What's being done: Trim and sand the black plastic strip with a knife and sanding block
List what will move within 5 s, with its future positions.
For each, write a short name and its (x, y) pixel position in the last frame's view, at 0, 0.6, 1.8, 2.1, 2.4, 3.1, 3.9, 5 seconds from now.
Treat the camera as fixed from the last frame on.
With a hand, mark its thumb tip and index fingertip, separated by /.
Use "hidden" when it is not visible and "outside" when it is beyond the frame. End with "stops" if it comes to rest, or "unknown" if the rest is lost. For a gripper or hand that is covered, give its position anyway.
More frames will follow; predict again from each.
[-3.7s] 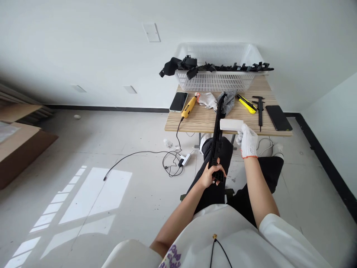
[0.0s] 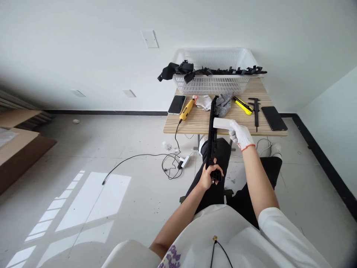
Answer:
white and grey sanding block: hidden (211, 122) (215, 123) (231, 124) (221, 124) (209, 124) hidden (216, 126)

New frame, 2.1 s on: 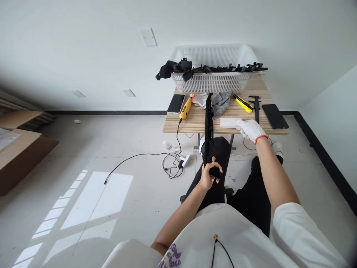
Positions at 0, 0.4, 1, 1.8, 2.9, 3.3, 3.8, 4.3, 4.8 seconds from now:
white and grey sanding block: (231, 123) (220, 123) (209, 123) hidden (215, 124) (233, 123) (232, 123) (215, 124) (215, 125)
left hand: (215, 162)/(215, 161) (216, 163)/(216, 161) (215, 162)/(214, 163) (216, 163)/(214, 164) (215, 163)/(216, 165) (215, 162)/(215, 163) (214, 161)/(223, 160) (210, 138)/(219, 143) (210, 132)/(220, 135)
right hand: (234, 121)/(236, 128) (225, 121)/(227, 130) (210, 122)/(215, 129) unknown

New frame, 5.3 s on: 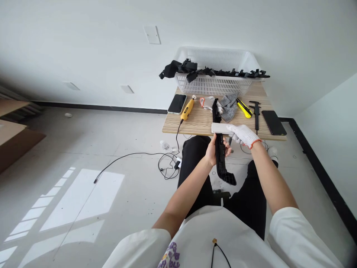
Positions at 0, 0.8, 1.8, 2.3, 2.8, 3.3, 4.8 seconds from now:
white and grey sanding block: (222, 129) (221, 127) (220, 127) (219, 128) (219, 128) (217, 128) (230, 122)
left hand: (215, 134)/(223, 139) (213, 132)/(219, 138) (210, 134)/(216, 138) (209, 139)/(216, 138) (208, 138)/(216, 138) (209, 137)/(214, 141) (210, 139)/(215, 142)
right hand: (224, 126)/(229, 134) (223, 125)/(227, 133) (222, 125)/(225, 133) (222, 125)/(225, 133) (222, 125)/(225, 133) (219, 125)/(223, 134) (233, 127)/(234, 128)

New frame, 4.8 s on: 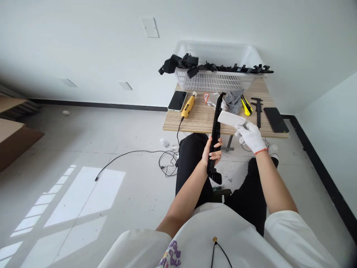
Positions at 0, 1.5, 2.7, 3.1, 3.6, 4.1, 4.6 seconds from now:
white and grey sanding block: (231, 120) (222, 127) (220, 127) (217, 133) (218, 129) (223, 128) (224, 128)
left hand: (211, 136)/(216, 140) (215, 137)/(220, 142) (213, 136)/(218, 144) (215, 135)/(216, 148) (217, 138)/(219, 145) (220, 137)/(219, 147) (221, 137)/(220, 147)
right hand: (235, 125)/(236, 126) (217, 129)/(216, 120) (216, 130)/(215, 123) (211, 132)/(216, 124) (212, 128)/(218, 124) (215, 128)/(220, 125) (218, 130)/(224, 121)

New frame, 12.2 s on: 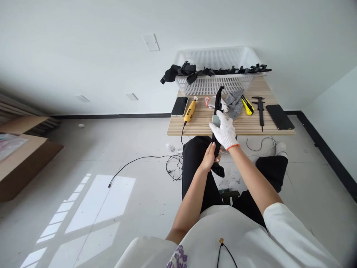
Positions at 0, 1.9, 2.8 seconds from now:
white and grey sanding block: (216, 121) (234, 123) (218, 129)
left hand: (217, 140)/(218, 147) (219, 140)/(227, 146) (218, 139)/(222, 149)
right hand: (212, 123)/(219, 111) (269, 115)/(284, 113) (218, 133)/(217, 123)

